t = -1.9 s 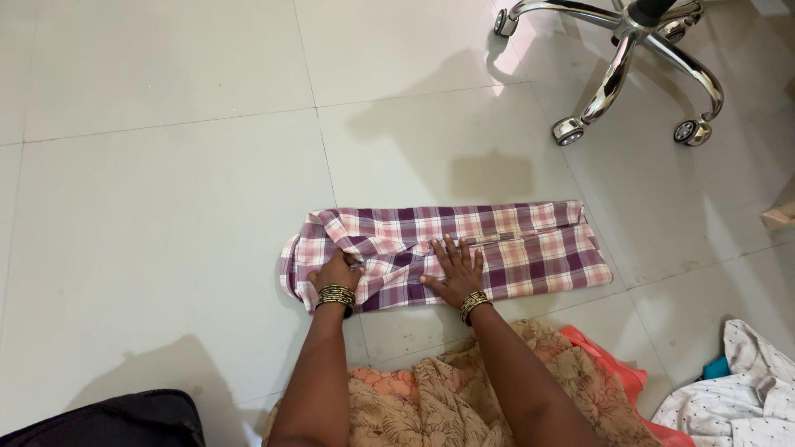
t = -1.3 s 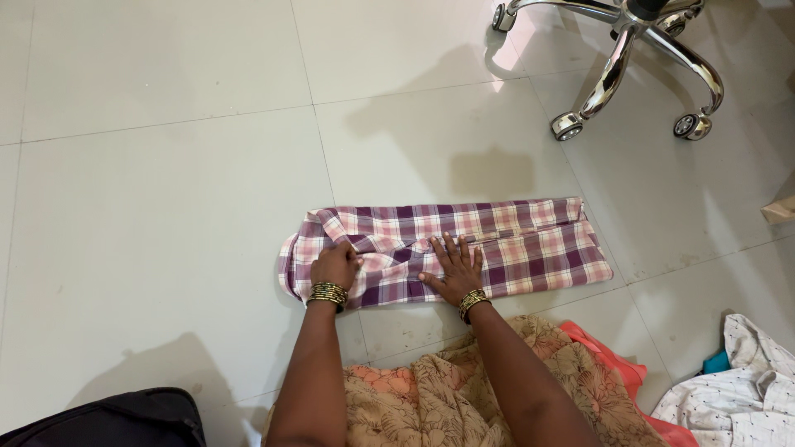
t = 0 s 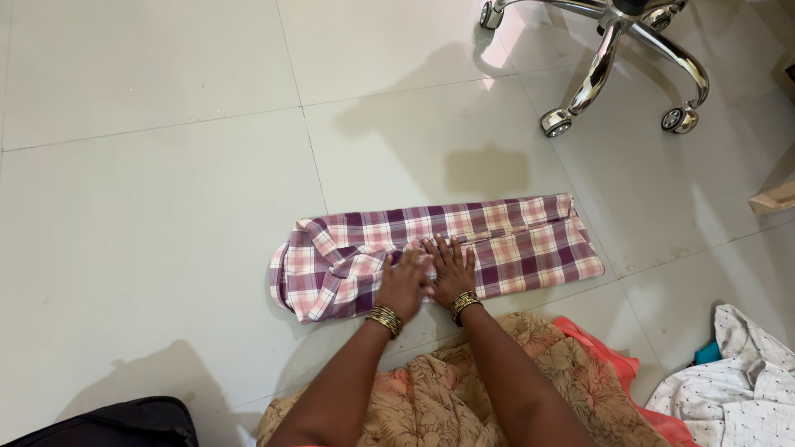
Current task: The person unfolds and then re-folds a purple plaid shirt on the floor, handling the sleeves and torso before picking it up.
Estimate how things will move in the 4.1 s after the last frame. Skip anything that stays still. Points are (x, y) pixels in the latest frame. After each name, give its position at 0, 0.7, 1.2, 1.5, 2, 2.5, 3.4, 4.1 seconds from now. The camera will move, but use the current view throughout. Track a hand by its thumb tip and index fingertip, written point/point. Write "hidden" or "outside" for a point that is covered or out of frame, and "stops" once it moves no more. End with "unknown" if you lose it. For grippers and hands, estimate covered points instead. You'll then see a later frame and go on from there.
purple plaid shirt: (430, 252) (430, 252) (431, 254) (429, 251) (423, 256) (423, 256) (412, 259) (405, 251)
left hand: (431, 290)/(429, 256) (356, 271)/(333, 245) (344, 265)/(330, 268) (331, 263)/(323, 265) (367, 259)/(358, 249) (414, 287)/(408, 255) unknown
right hand: (414, 282)/(426, 241) (415, 277)/(427, 243) (416, 277)/(428, 243) (414, 277)/(427, 243) (412, 277)/(425, 245) (419, 283)/(422, 255) (556, 240)/(565, 228) (546, 226)/(550, 231)

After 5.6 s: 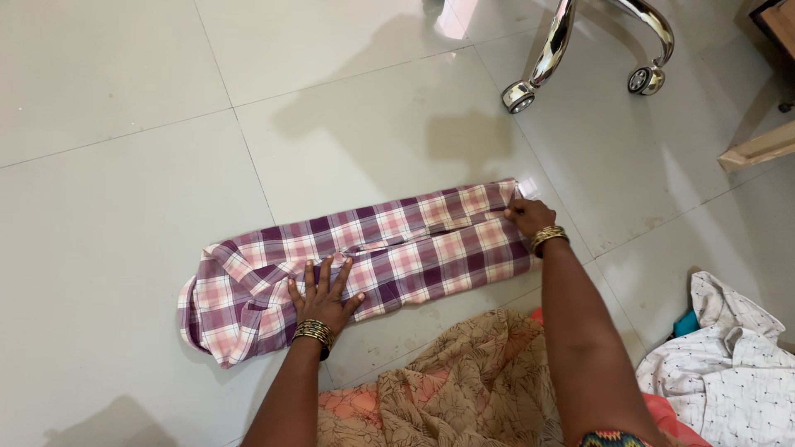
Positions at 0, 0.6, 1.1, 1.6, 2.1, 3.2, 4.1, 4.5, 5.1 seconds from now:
left hand: (366, 295)/(350, 262) (365, 295)/(350, 262) (362, 292)/(346, 259) (338, 269)/(315, 253) (324, 277)/(278, 257) (344, 275)/(321, 244) (338, 277)/(316, 246) (339, 276)/(317, 246) (273, 263)/(239, 246)
right hand: (503, 214)/(507, 217) (424, 237)/(431, 211) (487, 226)/(503, 201) (322, 279)/(330, 238) (464, 210)/(483, 188) (384, 270)/(391, 237) (437, 249)/(451, 217) (420, 250)/(444, 217) (407, 264)/(425, 230)

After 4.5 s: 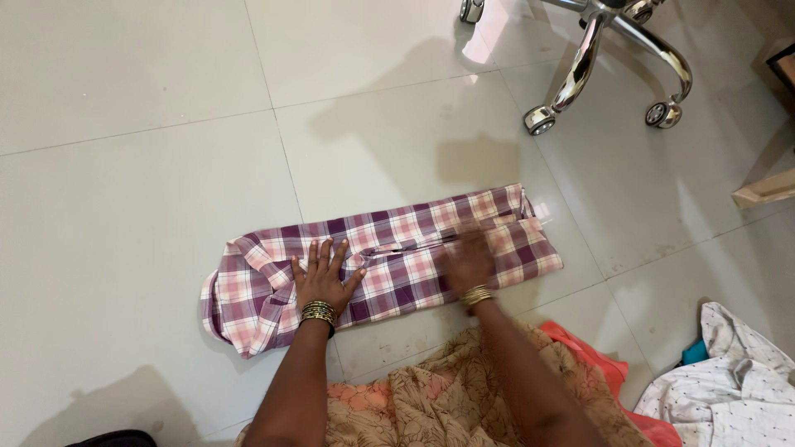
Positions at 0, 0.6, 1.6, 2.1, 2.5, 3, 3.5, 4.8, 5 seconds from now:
purple plaid shirt: (379, 264) (379, 264) (371, 233) (367, 239) (394, 271) (402, 269) (389, 257) (383, 229) (386, 230)
left hand: (364, 272)/(344, 243) (301, 256)/(271, 238) (318, 272)/(307, 258) (327, 286)/(324, 273) (364, 329)/(347, 339) (346, 290)/(324, 265) (367, 319)/(343, 255) (353, 287)/(317, 239) (358, 301)/(335, 249)
right hand: (441, 254)/(465, 224) (428, 266)/(447, 235) (445, 229)/(450, 199) (486, 225)/(477, 215) (558, 312)/(553, 298) (505, 272)/(523, 258) (386, 253)/(400, 228) (406, 198)/(422, 174) (429, 238)/(440, 206)

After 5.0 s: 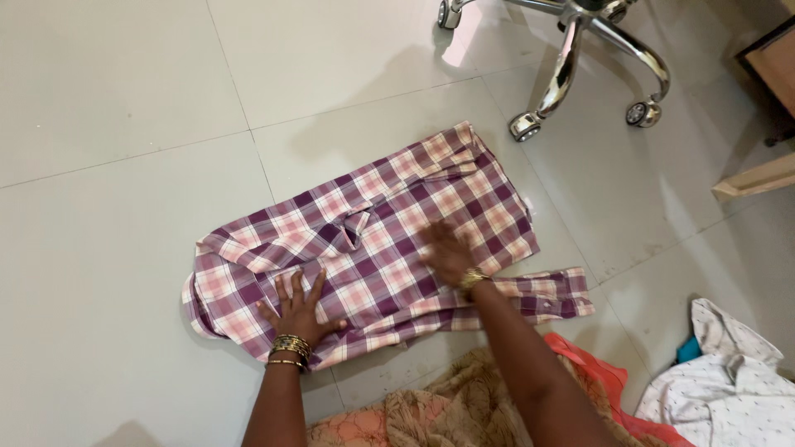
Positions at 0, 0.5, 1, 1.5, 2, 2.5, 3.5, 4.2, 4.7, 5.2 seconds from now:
purple plaid shirt: (375, 252) (367, 257) (377, 259) (365, 262) (368, 254) (366, 251) (361, 265) (350, 267) stops
left hand: (349, 325)/(322, 271) (359, 352)/(348, 331) (358, 348)/(350, 319) (370, 358)/(372, 334) (330, 313)/(325, 327) (332, 324)/(329, 328) (316, 329)/(304, 331) (381, 369)/(376, 343) (390, 385)/(392, 348) (390, 392)/(393, 355)
right hand: (419, 254)/(429, 221) (564, 297)/(591, 277) (651, 240)/(674, 230) (776, 255)/outside (587, 172)/(607, 166) (414, 339)/(416, 329) (397, 368)/(404, 367) (494, 267)/(498, 264) (496, 216)/(500, 211) (424, 265)/(437, 247)

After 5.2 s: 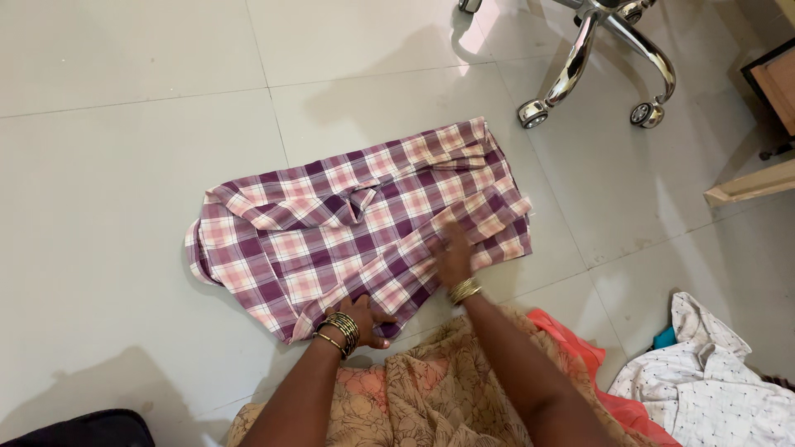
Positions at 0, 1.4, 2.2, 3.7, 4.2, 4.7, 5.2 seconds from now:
purple plaid shirt: (363, 230) (378, 254) (375, 255) (364, 234) (367, 230) (367, 230) (361, 227)
left hand: (389, 352)/(394, 319) (284, 252)/(274, 247) (274, 259)/(273, 258) (293, 272)/(258, 252) (291, 275)/(255, 255) (310, 291)/(260, 255) (310, 282)/(286, 261)
right hand: (431, 238)/(445, 222) (440, 183)/(438, 187) (354, 218)/(366, 223) (449, 118)/(463, 102) (468, 191)/(482, 168) (355, 285)/(346, 252) (509, 254)/(505, 245)

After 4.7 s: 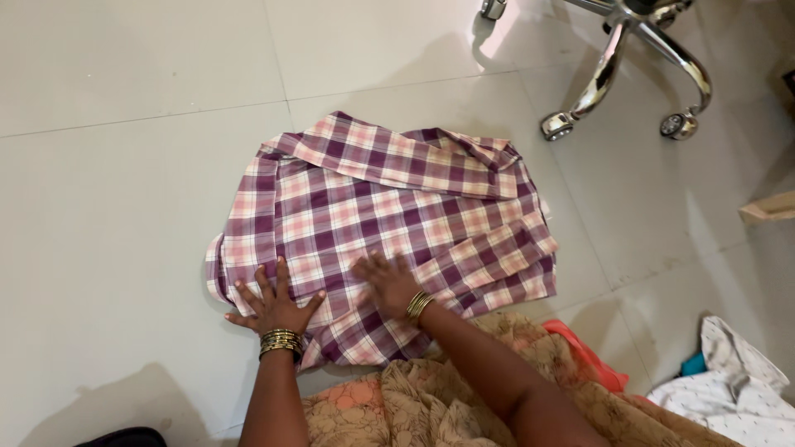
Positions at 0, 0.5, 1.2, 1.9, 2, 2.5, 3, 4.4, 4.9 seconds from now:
purple plaid shirt: (383, 238) (378, 235) (382, 237) (377, 229) (374, 231) (368, 232) (379, 234) (383, 233) (378, 241)
left hand: (326, 297)/(280, 261) (327, 287)/(305, 267) (368, 348)/(366, 341) (360, 337)/(356, 335) (357, 342)/(356, 338) (352, 342)/(354, 339) (368, 338)/(363, 317) (341, 345)/(337, 337) (321, 304)/(319, 305)
right hand: (370, 291)/(362, 259) (526, 265)/(522, 255) (543, 284)/(546, 282) (512, 234)/(519, 229) (514, 234)/(519, 228) (527, 217)/(529, 201) (445, 279)/(462, 242) (539, 279)/(534, 278) (550, 231)/(542, 229)

